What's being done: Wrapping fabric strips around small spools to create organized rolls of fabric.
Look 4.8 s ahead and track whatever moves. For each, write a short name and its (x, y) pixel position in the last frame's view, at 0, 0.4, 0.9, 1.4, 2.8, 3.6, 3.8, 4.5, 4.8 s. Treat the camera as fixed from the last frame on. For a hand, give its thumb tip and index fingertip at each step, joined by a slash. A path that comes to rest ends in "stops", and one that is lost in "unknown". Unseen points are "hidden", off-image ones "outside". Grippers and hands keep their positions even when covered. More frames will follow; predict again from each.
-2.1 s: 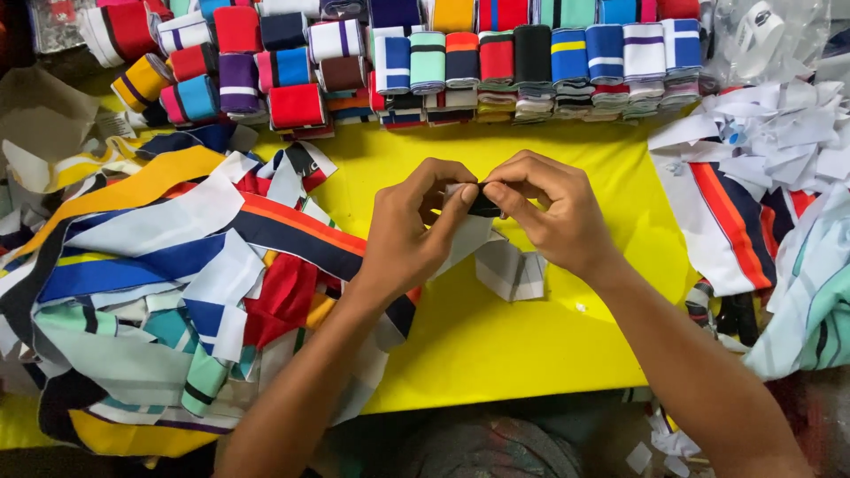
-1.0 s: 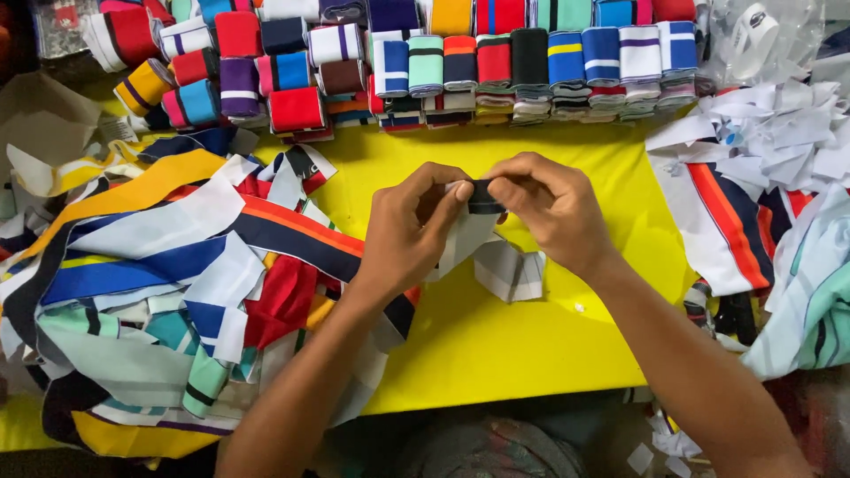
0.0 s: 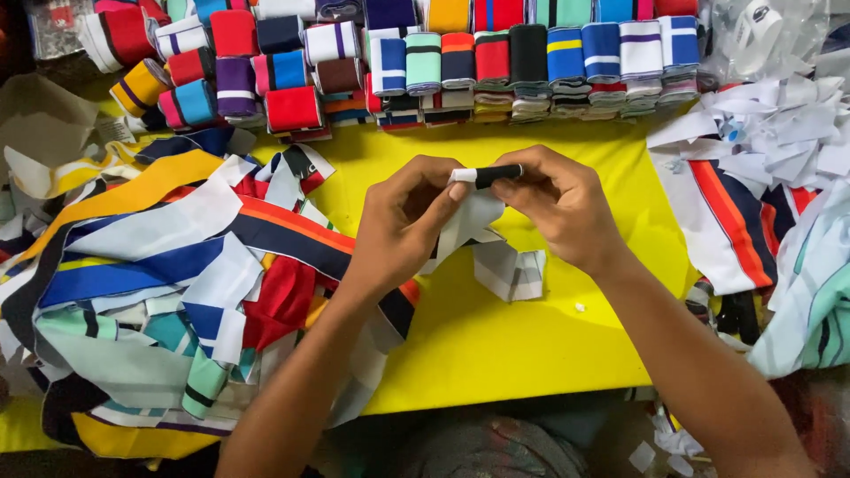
black and white fabric strip roll: (483, 179) (477, 200) (463, 195) (464, 198) (469, 182) (480, 183) (480, 184) (479, 197) (475, 195)
left hand: (458, 187)/(470, 174) (433, 184)/(461, 176) (452, 191)/(458, 160) (460, 196)/(467, 168) (469, 195)/(466, 169) (470, 203)/(472, 182) (466, 204)/(472, 187) (435, 184)/(462, 161) (471, 198)/(475, 169)
right hand: (505, 189)/(497, 172) (513, 193)/(497, 184) (503, 206)/(485, 190) (497, 198)/(484, 187) (487, 200)/(489, 174) (494, 196)/(489, 180) (495, 197)/(488, 178) (519, 192)/(504, 179) (509, 192)/(494, 180)

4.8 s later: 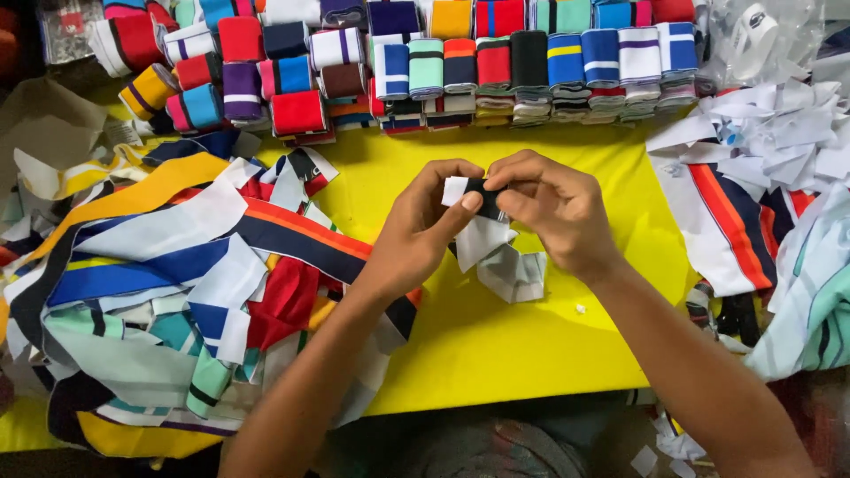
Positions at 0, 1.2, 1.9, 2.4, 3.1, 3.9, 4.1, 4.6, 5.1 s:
black and white fabric strip roll: (477, 198) (471, 189) (474, 184) (477, 199) (472, 187) (473, 180) (469, 184) (479, 193) (478, 197)
left hand: (473, 201)/(477, 173) (457, 199)/(459, 185) (458, 199)/(466, 180) (436, 185)/(463, 173) (462, 194)/(457, 179) (469, 192)/(459, 168) (459, 192)/(455, 168) (459, 204)/(468, 174) (440, 186)/(462, 176)
right hand: (510, 195)/(496, 183) (498, 198)/(493, 179) (506, 191)/(503, 174) (515, 195)/(502, 180) (484, 197)/(477, 187) (500, 191)/(496, 180) (497, 193)/(494, 178) (513, 197)/(509, 174) (521, 197)/(505, 180)

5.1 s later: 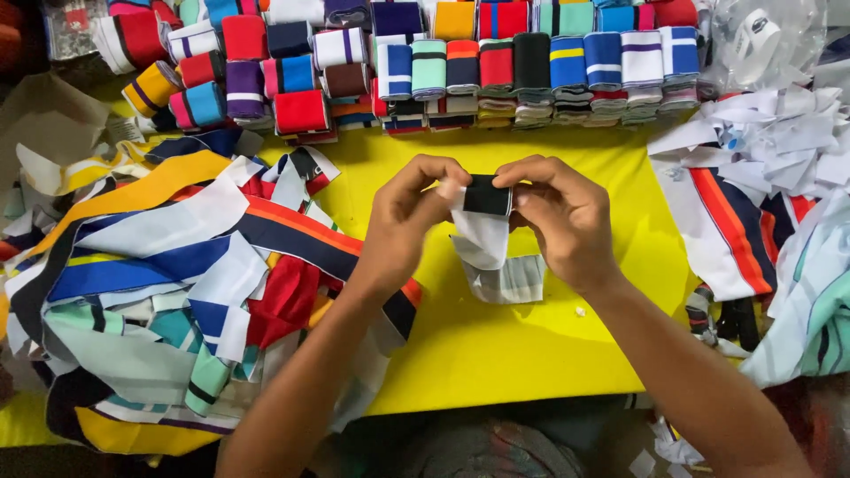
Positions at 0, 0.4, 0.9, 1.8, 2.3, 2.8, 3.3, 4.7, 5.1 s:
left hand: (444, 186)/(466, 176) (477, 196)/(472, 161) (471, 194)/(478, 177) (473, 199)/(468, 179) (467, 193)/(467, 174) (473, 202)/(473, 180) (447, 197)/(469, 184) (472, 197)/(474, 177) (468, 193)/(473, 179)
right hand: (524, 199)/(509, 182) (506, 198)/(503, 187) (498, 193)/(493, 185) (500, 190)/(494, 186) (493, 199)/(490, 190) (493, 202)/(489, 184) (503, 208)/(495, 187) (499, 189)/(490, 186) (494, 193)/(489, 190)

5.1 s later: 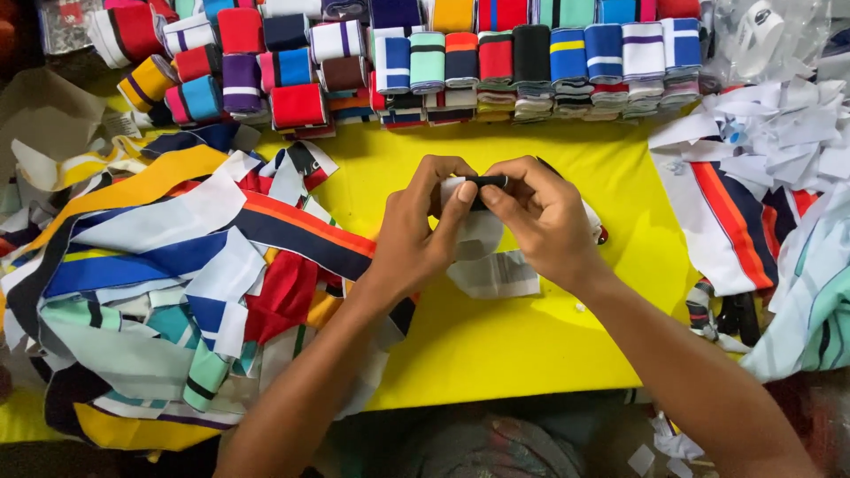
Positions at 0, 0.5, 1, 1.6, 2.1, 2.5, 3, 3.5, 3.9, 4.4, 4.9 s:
left hand: (464, 189)/(469, 175) (468, 191)/(468, 173) (465, 190)/(469, 171) (470, 194)/(472, 172) (466, 190)/(474, 173) (464, 190)/(469, 171) (466, 194)/(468, 170) (458, 190)/(463, 168) (449, 181)/(466, 160) (468, 193)/(481, 169) (467, 193)/(468, 176)
right hand: (490, 189)/(485, 186) (493, 186)/(488, 181) (489, 193)/(486, 181) (492, 194)/(489, 179) (497, 186)/(490, 181) (492, 192)/(483, 192) (494, 196)/(488, 183) (498, 192)/(495, 173) (502, 187)/(496, 164) (511, 188)/(496, 165) (495, 193)/(491, 163)

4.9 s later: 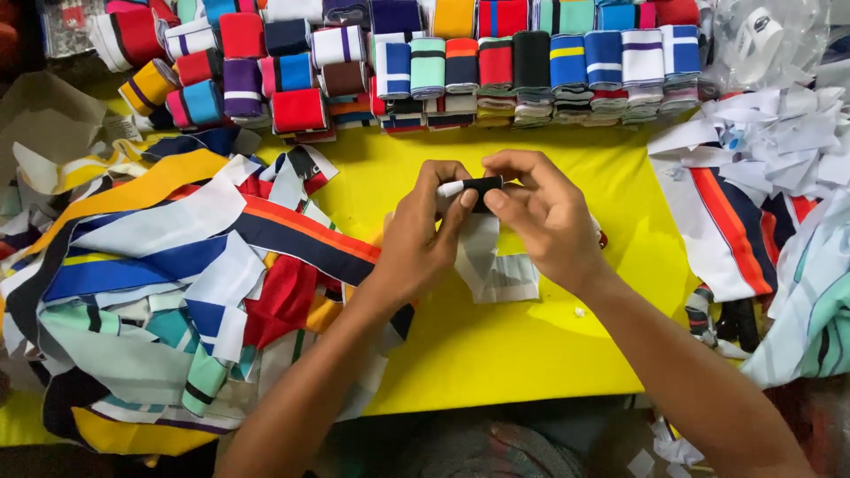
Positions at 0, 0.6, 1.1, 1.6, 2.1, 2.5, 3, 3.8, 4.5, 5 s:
left hand: (467, 196)/(468, 180) (462, 198)/(464, 184) (464, 196)/(458, 179) (459, 203)/(464, 171) (429, 181)/(454, 157) (455, 189)/(455, 173) (461, 194)/(459, 173) (451, 188)/(468, 175) (465, 195)/(464, 174) (465, 195)/(470, 178)
right hand: (495, 197)/(491, 166) (492, 192)/(478, 189) (494, 195)/(482, 181) (505, 197)/(494, 172) (521, 198)/(502, 172) (494, 199)/(487, 169) (490, 202)/(487, 182) (520, 194)/(501, 176) (499, 196)/(492, 181) (496, 193)/(488, 189)

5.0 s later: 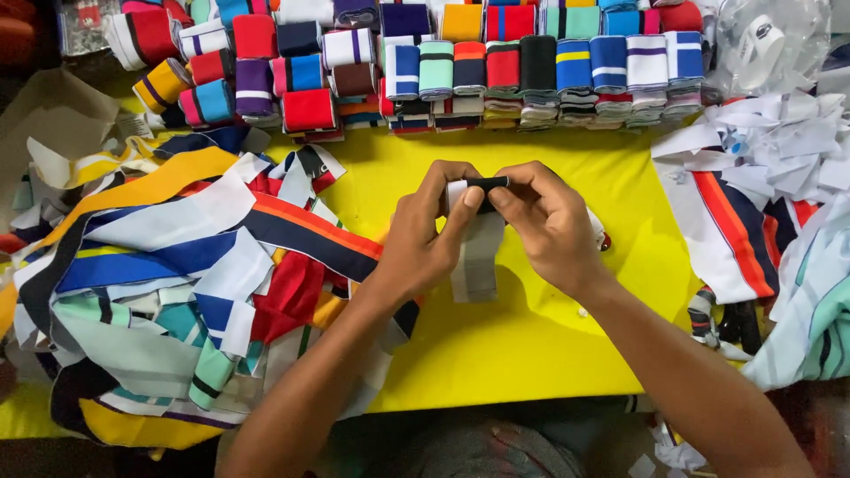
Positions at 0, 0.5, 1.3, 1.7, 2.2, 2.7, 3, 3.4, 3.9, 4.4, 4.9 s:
left hand: (472, 194)/(477, 178) (469, 189)/(477, 178) (470, 196)/(472, 177) (468, 191)/(468, 177) (470, 197)/(469, 173) (454, 185)/(472, 171) (478, 194)/(476, 160) (472, 191)/(473, 169) (473, 194)/(472, 171) (470, 196)/(472, 171) (443, 190)/(464, 172)
right hand: (502, 192)/(494, 188) (503, 186)/(493, 190) (505, 190)/(496, 182) (499, 195)/(490, 190) (506, 195)/(500, 181) (519, 195)/(502, 171) (506, 186)/(497, 168) (501, 193)/(497, 179) (506, 197)/(502, 186) (512, 194)/(507, 177) (517, 191)/(504, 171)

